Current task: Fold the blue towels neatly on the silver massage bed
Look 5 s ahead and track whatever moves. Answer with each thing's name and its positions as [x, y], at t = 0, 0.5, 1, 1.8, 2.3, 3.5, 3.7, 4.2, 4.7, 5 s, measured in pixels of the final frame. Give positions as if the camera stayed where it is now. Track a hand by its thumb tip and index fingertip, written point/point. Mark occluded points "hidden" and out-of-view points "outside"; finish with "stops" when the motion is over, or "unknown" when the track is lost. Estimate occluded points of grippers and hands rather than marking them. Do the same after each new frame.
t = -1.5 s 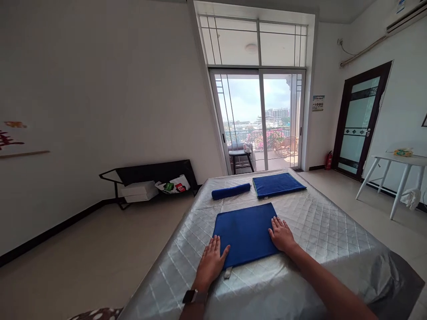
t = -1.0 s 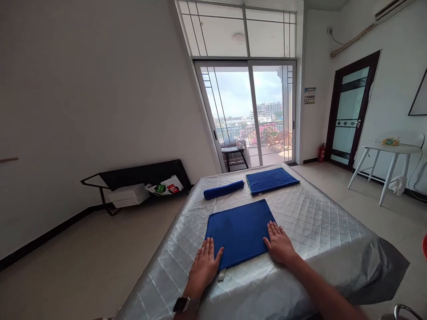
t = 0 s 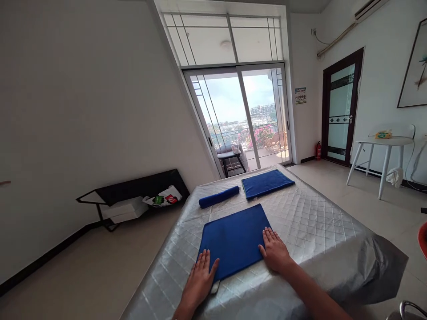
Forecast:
left hand: [216, 264]/[215, 252] [219, 271]/[210, 258] [218, 278]/[207, 265] [254, 240]/[251, 229] [236, 233]/[231, 226] [249, 223]/[246, 217] [254, 215]/[251, 211] [211, 227]/[206, 225] [213, 223]/[215, 223] [246, 225]/[246, 218]
right hand: [260, 243]/[263, 229] [260, 248]/[265, 233] [263, 251]/[266, 236] [256, 225]/[259, 215] [256, 225]/[259, 214] [253, 214]/[256, 206] stops

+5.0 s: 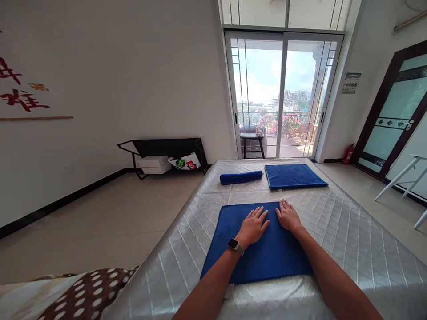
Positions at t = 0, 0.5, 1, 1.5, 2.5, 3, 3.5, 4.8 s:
left hand: [268, 219]/[267, 210] [237, 210]/[229, 204] [234, 210]/[226, 204] [258, 214]/[255, 204] [238, 210]/[230, 204] [239, 206]/[235, 197] [280, 214]/[276, 204] [234, 216]/[226, 208]
right hand: [276, 209]/[279, 200] [276, 208]/[279, 200] [275, 210]/[278, 200] [273, 211]/[277, 202] [274, 210]/[278, 201] [275, 210]/[279, 201] [274, 211]/[277, 202] [278, 228]/[282, 216]

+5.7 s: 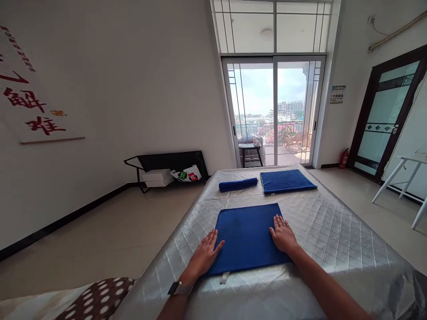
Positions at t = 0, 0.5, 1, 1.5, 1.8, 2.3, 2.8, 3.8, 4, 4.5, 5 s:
blue towel: [248, 236] [248, 236] [248, 236] [248, 236] [248, 236] [247, 236] [247, 236] [245, 228] [249, 234] [266, 241] [309, 269]
left hand: [223, 241]/[219, 230] [222, 244]/[218, 232] [271, 248]/[270, 231] [245, 250]/[244, 235] [221, 257]/[219, 241] [220, 260]/[222, 264] [208, 274]/[212, 275] [193, 257]/[204, 253] [191, 261]/[201, 256] [197, 244]/[204, 238] [226, 244]/[228, 237]
right hand: [270, 227]/[274, 216] [275, 242]/[278, 228] [277, 249]/[278, 233] [274, 248]/[278, 233] [275, 247]/[278, 233] [290, 261]/[285, 260] [293, 257]/[288, 262] [299, 235]/[291, 232] [310, 235]/[301, 231] [341, 227]/[329, 221] [402, 230]/[390, 214]

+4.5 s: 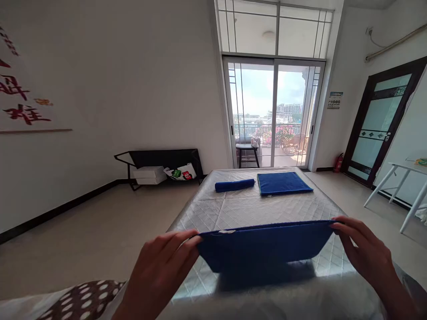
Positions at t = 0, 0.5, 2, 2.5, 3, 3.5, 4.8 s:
blue towel: [266, 245] [308, 276] [282, 183] stops
blue towel: [235, 185] [235, 185] [235, 185] [233, 184] [230, 195] [243, 234] [227, 266]
left hand: [193, 247]/[201, 241] [225, 248]/[227, 241] [260, 202]/[263, 204] [224, 220]/[227, 223] [226, 214]/[226, 219] [249, 260]/[247, 250] [152, 264]/[159, 258]
right hand: [339, 232]/[327, 226] [397, 237]/[386, 221] [307, 192]/[303, 191] [250, 189]/[245, 183] [235, 199]/[239, 201] [249, 237]/[241, 245] [293, 238]/[289, 231]

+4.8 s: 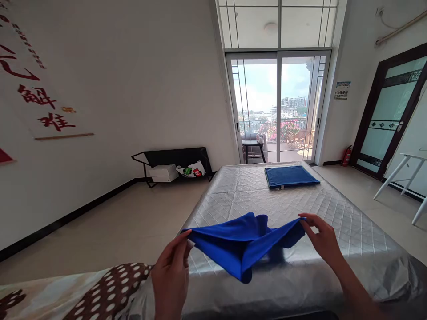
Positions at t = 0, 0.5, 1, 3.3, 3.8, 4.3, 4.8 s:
blue towel: [244, 244] [263, 252] [286, 261] [264, 224] stops

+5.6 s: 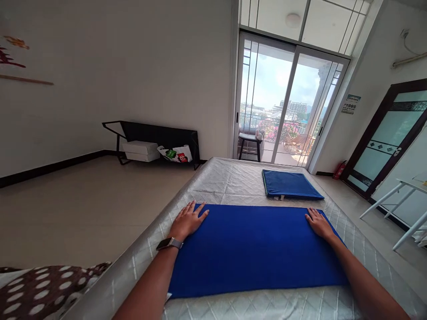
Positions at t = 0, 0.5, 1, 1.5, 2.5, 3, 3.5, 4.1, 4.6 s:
left hand: [206, 211]/[203, 202] [205, 210]/[202, 201] [278, 217]/[273, 208] [209, 210]/[203, 201] [258, 224]/[255, 213] [219, 249]/[223, 234] [172, 257]/[181, 242] [206, 212]/[206, 204] unknown
right hand: [304, 215]/[305, 207] [314, 214]/[316, 208] [314, 214]/[316, 208] [314, 215]/[316, 208] [279, 225]/[279, 213] [300, 242]/[302, 229] [331, 246]/[331, 234] [282, 216]/[284, 208] [313, 215]/[315, 208]

